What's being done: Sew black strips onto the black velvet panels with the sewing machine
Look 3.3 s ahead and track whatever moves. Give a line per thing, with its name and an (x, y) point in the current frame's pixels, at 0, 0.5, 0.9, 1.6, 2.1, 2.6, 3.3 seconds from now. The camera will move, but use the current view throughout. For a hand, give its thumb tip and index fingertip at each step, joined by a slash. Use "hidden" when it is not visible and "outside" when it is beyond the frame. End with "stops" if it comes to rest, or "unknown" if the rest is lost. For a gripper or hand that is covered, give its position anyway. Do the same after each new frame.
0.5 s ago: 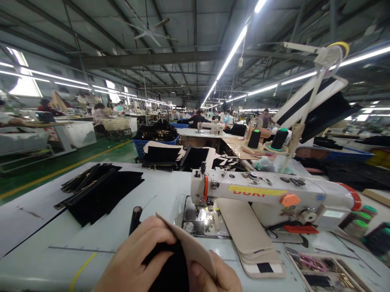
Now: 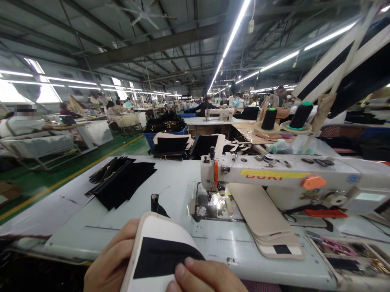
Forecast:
black velvet panel sewn to beige backing: (163, 255) (179, 251) (203, 244) (205, 229) stops
left hand: (152, 256)/(155, 254) (170, 221)/(165, 225) (210, 212)/(213, 212) (207, 204)/(214, 202) (207, 204)/(213, 203) (206, 203)/(213, 203) (208, 199)/(212, 202)

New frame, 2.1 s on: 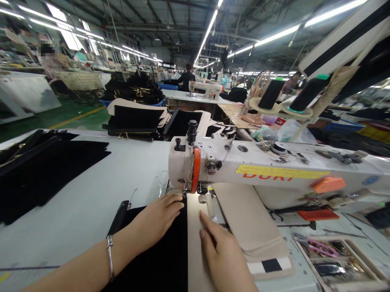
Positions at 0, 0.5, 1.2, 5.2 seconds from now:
beige rounded panel: (245, 216) (245, 216) (245, 216) (185, 261)
left hand: (178, 210)/(187, 207) (177, 208)/(187, 206) (180, 202)/(187, 204) (184, 229)/(192, 209)
right hand: (205, 231)/(200, 212) (207, 228)/(199, 212) (205, 222)/(197, 207) unknown

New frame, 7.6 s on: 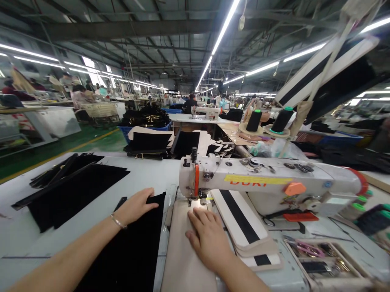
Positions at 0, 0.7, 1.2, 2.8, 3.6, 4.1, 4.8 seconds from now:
beige rounded panel: (186, 251) (189, 251) (201, 248) (205, 249) (201, 249) (201, 254) (202, 268)
black velvet panel with zipper: (128, 247) (135, 244) (168, 252) (170, 234) (167, 247) (166, 250) (157, 262)
left hand: (158, 201)/(152, 200) (162, 192)/(162, 193) (185, 210)/(185, 210) (183, 221)/(190, 211) (181, 219)/(191, 211) (181, 227)/(191, 216) outside
right hand: (189, 233)/(188, 213) (191, 229)/(190, 213) (196, 226)/(191, 211) (188, 231)/(191, 210) (190, 229)/(190, 210) (191, 240)/(190, 220) outside

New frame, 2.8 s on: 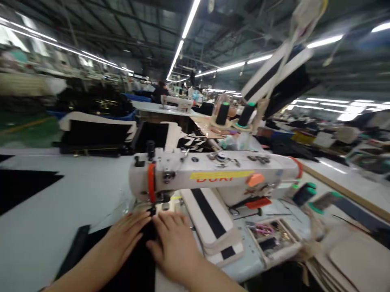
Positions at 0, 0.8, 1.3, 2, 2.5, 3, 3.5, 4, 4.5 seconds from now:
beige rounded panel: (166, 264) (160, 266) (160, 273) outside (161, 279) (159, 258) (161, 233) (160, 221) (161, 211)
black velvet panel with zipper: (116, 260) (111, 280) (108, 287) outside outside (101, 266) (107, 238) (112, 218) (116, 200)
left hand: (139, 236)/(150, 220) (136, 234)/(150, 219) (134, 245)/(150, 227) outside outside/(154, 266) (136, 258)/(154, 236) outside (127, 264)/(149, 255) (136, 232)/(152, 228)
right hand: (144, 248)/(150, 220) (147, 244)/(149, 220) (147, 259)/(148, 233) outside unknown

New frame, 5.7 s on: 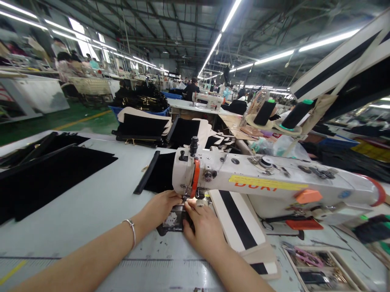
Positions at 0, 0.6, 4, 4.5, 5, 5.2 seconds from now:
black velvet panel with zipper: (160, 174) (159, 173) (186, 129) stops
beige rounded panel with black stripe: (238, 220) (238, 220) (235, 216) (252, 230) (236, 271) (230, 255)
black velvet panel with zipper: (55, 177) (55, 177) hidden (67, 185) stops
left hand: (176, 204)/(186, 204) (174, 199)/(185, 196) unknown
right hand: (187, 222)/(184, 205) (188, 223)/(186, 203) (239, 254)/(239, 225) (285, 264)/(277, 254) outside/(269, 276) (254, 282)/(256, 250)

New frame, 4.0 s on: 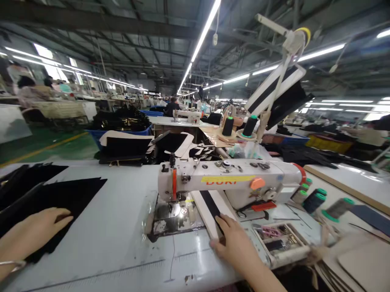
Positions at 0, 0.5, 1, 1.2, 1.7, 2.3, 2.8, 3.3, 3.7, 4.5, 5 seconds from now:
beige rounded panel with black stripe: (213, 211) (222, 216) (216, 252) (211, 242) (210, 231) stops
right hand: (218, 240)/(217, 217) (241, 231)/(239, 228) (241, 268)/(240, 249) (227, 254)/(229, 232) (175, 224)/(169, 215) (178, 215)/(175, 217) (181, 226)/(175, 231) (180, 230)/(173, 235) (186, 210)/(185, 218) (178, 236)/(171, 237) (179, 219)/(169, 213)

